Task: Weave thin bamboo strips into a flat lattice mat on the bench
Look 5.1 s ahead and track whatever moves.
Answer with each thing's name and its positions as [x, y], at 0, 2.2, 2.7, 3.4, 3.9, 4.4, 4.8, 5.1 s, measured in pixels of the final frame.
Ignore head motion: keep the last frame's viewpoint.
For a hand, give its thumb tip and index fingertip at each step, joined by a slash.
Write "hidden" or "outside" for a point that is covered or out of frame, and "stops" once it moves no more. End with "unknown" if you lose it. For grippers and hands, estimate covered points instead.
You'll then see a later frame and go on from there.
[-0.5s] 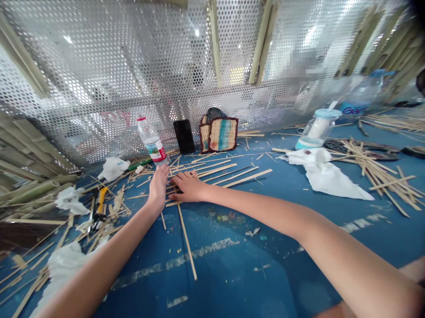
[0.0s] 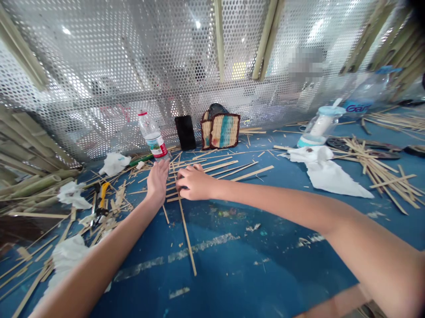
short bamboo strip: hidden hidden [382, 154] [423, 110] outside [381, 75] [236, 175] [236, 179]
right hand: [179, 190]/[179, 192] [359, 156]/[372, 157] [386, 147]/[385, 149] outside outside [413, 54]/[411, 49] [256, 169]/[250, 169] [256, 172]/[249, 174]

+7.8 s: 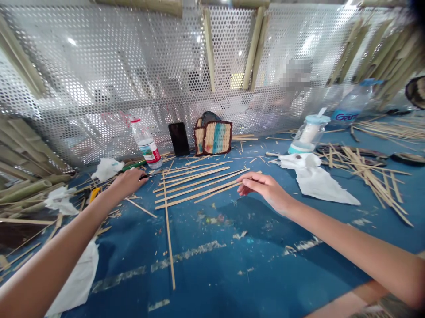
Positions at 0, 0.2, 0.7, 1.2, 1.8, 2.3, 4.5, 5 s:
short bamboo strip: [222, 191] [222, 191] [221, 192] [218, 196] [218, 201] stops
black-handled cutting tool: [144, 176] [144, 172] [154, 185] [152, 184] [153, 184] [134, 164] hidden hidden
left hand: [148, 178]/[145, 176] [147, 174]/[143, 173] [154, 189]/[153, 186] [154, 187]/[149, 186] [150, 185]/[147, 182] [135, 150]/[136, 151] unknown
right hand: [243, 181]/[238, 184] [242, 182]/[237, 185] [241, 183]/[236, 186] [241, 187]/[237, 188] [241, 188]/[236, 189] [238, 190]/[235, 192] [238, 189]/[235, 191] [239, 192]/[236, 192]

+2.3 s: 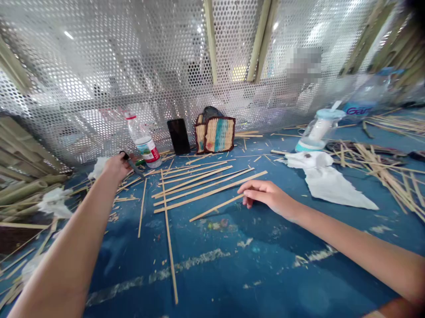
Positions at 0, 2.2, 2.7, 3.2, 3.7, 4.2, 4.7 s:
short bamboo strip: [220, 206] [220, 205] [221, 205] [221, 203] [223, 202] [224, 191] [223, 186]
small thin bamboo strip: [142, 208] [142, 208] [142, 208] [116, 227] [115, 230] stops
right hand: [243, 193]/[239, 195] [242, 192]/[239, 194] [244, 195]/[240, 195] [245, 194]/[241, 194] [246, 191]/[241, 192] [251, 185]/[246, 185] [256, 180]/[251, 181]

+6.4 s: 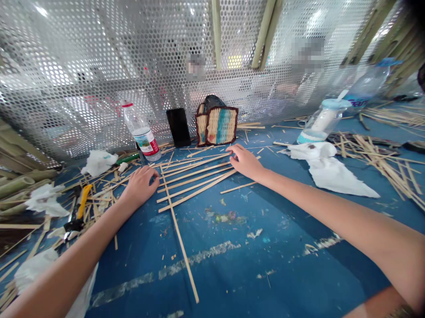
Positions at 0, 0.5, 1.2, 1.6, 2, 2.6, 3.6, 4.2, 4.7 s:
long bamboo strip: [177, 229] [177, 229] [177, 229] [177, 229] [177, 229] [177, 229] [177, 229] [177, 232] [182, 219]
dark-tipped bamboo strip: [203, 183] [203, 183] [203, 183] [203, 183] [203, 183] [203, 183] [203, 183] [205, 181] [212, 180]
narrow bamboo strip: [199, 178] [199, 178] [199, 178] [199, 178] [199, 178] [199, 178] [199, 178] [199, 178] [208, 175]
left hand: [159, 177]/[158, 179] [157, 176]/[159, 176] [149, 175]/[150, 175] [156, 174]/[157, 172] stops
right hand: [232, 157]/[226, 153] [234, 158]/[228, 154] [228, 161]/[221, 154] [222, 156]/[214, 154] [199, 158]/[195, 158] [193, 161]/[191, 160] [199, 152]/[195, 157] [212, 174]/[205, 177] [222, 189]/[214, 187]

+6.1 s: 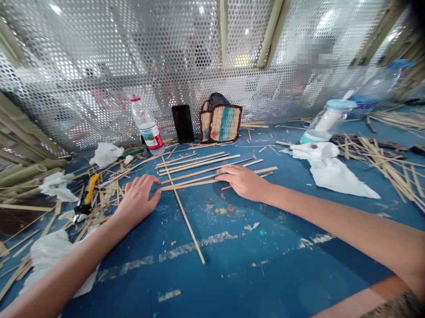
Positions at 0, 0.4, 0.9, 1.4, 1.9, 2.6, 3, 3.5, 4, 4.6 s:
long bamboo strip: [182, 208] [182, 208] [182, 208] [182, 208] [182, 208] [182, 208] [182, 208] [186, 199] [185, 200] [183, 207]
left hand: [160, 188]/[160, 186] [161, 190]/[162, 187] [162, 190]/[165, 187] [165, 189]/[166, 188] [165, 188]/[164, 190] [161, 186]/[160, 190] [159, 187]/[158, 192] [165, 190]/[169, 186] [197, 230]/[202, 226] [178, 205]/[179, 198]

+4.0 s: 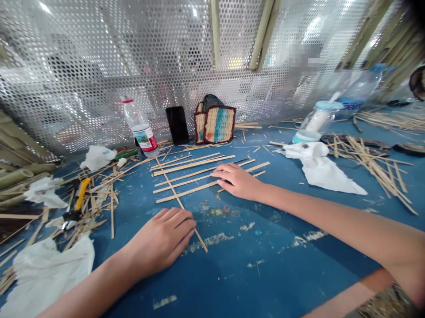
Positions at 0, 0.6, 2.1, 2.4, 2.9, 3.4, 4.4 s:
left hand: [193, 233]/[198, 229] [173, 208]/[174, 201] [163, 197]/[162, 194] [163, 198]/[162, 195] [164, 198]/[165, 195] [158, 190]/[157, 187] [164, 190]/[163, 186]
right hand: [219, 181]/[210, 178] [219, 180]/[213, 178] [223, 177]/[219, 176] [222, 177]/[218, 178] [222, 177]/[223, 180] [219, 181]/[218, 183] [220, 180]/[217, 182]

